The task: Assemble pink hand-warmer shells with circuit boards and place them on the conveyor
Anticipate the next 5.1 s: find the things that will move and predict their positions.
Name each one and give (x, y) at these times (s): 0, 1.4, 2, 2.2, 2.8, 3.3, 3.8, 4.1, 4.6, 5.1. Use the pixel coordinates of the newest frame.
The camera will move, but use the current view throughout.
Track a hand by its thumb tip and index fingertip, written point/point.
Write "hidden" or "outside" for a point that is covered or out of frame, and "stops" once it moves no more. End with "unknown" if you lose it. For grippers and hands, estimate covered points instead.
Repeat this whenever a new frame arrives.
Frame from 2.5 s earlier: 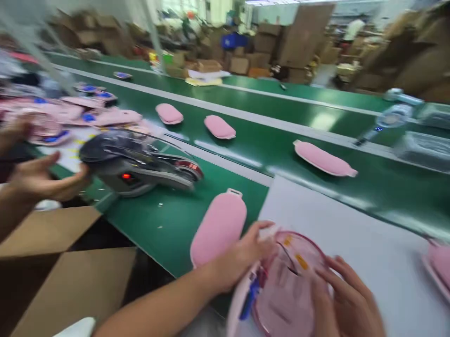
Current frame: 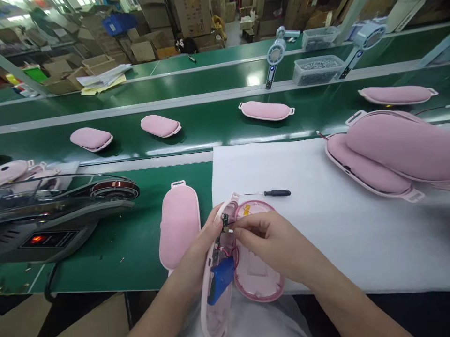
pink hand-warmer shell with circuit board: (238, 257) (237, 254) (239, 254) (237, 255) (240, 255) (233, 251) (235, 259) (237, 259) (232, 263) (219, 275)
left hand: (226, 213)/(236, 197) (223, 209)/(236, 197) (219, 210)/(233, 196) (217, 213)/(233, 197) (225, 217)/(234, 205) (215, 214)/(227, 204) (228, 237)/(212, 203) (215, 236)/(207, 206) (209, 243)/(209, 211) (209, 242)/(216, 255)
right hand: (238, 234)/(227, 249) (241, 228)/(233, 223) (243, 229)/(245, 248) (244, 237)/(247, 253) (242, 236)/(245, 250) (265, 245)/(271, 219) (258, 259)/(260, 225) (266, 265)/(264, 230) (254, 267)/(257, 226) (237, 279)/(237, 236)

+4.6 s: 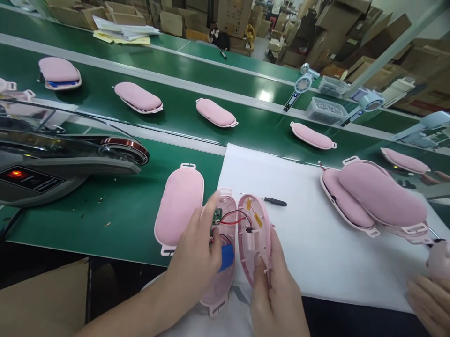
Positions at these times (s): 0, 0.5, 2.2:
pink hand-warmer shell with circuit board: (236, 248) (224, 255) (225, 259)
left hand: (215, 226)/(221, 197) (220, 224)/(221, 238) (217, 222)/(223, 197)
right hand: (255, 255)/(263, 221) (248, 259)/(247, 225) (245, 257)/(229, 229)

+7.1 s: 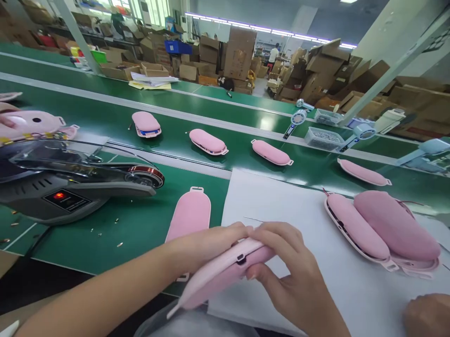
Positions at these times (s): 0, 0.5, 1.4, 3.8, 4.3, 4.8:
pink hand-warmer shell with circuit board: (225, 267) (256, 250) (255, 243) (287, 154) stops
pink hand-warmer shell with circuit board: (208, 142) (208, 142) (208, 142) (229, 147) (231, 188) (234, 265)
left hand: (252, 230)/(251, 252) (256, 254)/(258, 238) (245, 244)/(249, 232) unknown
right hand: (249, 261)/(250, 234) (281, 261)/(284, 242) (276, 252)/(274, 236) (224, 139)/(229, 135) unknown

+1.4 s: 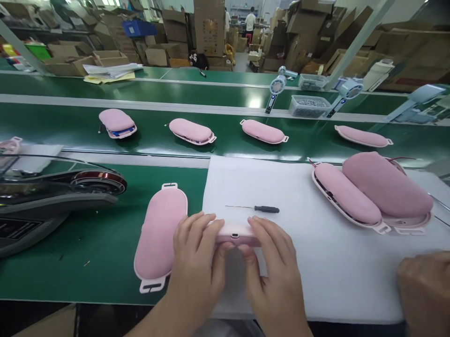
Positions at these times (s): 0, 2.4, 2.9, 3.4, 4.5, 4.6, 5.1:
pink hand-warmer shell with circuit board: (234, 234) (263, 129) stops
pink hand-warmer shell with circuit board: (191, 131) (205, 133) (210, 177) (219, 260) (221, 259) (221, 260) (218, 265)
right hand: (252, 243)/(250, 225) (191, 124)/(197, 119) unknown

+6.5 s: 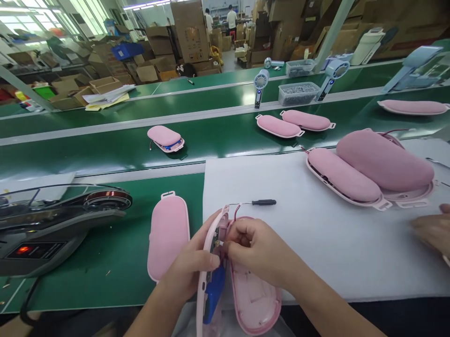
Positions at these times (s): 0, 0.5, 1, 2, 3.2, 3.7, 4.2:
pink hand-warmer shell with circuit board: (232, 278) (231, 272) (229, 276) (222, 265) (220, 276) (224, 261) hidden
left hand: (221, 265)/(230, 210) (224, 245)/(226, 211) (219, 266)/(226, 214) (215, 249)/(223, 211) (214, 272)/(223, 216) (211, 263)/(217, 219) unknown
right hand: (234, 251)/(236, 254) (229, 247)/(227, 254) (227, 249)/(231, 264) (235, 226)/(232, 239) (229, 258)/(227, 270) (222, 258)/(226, 269) (272, 257)/(268, 231)

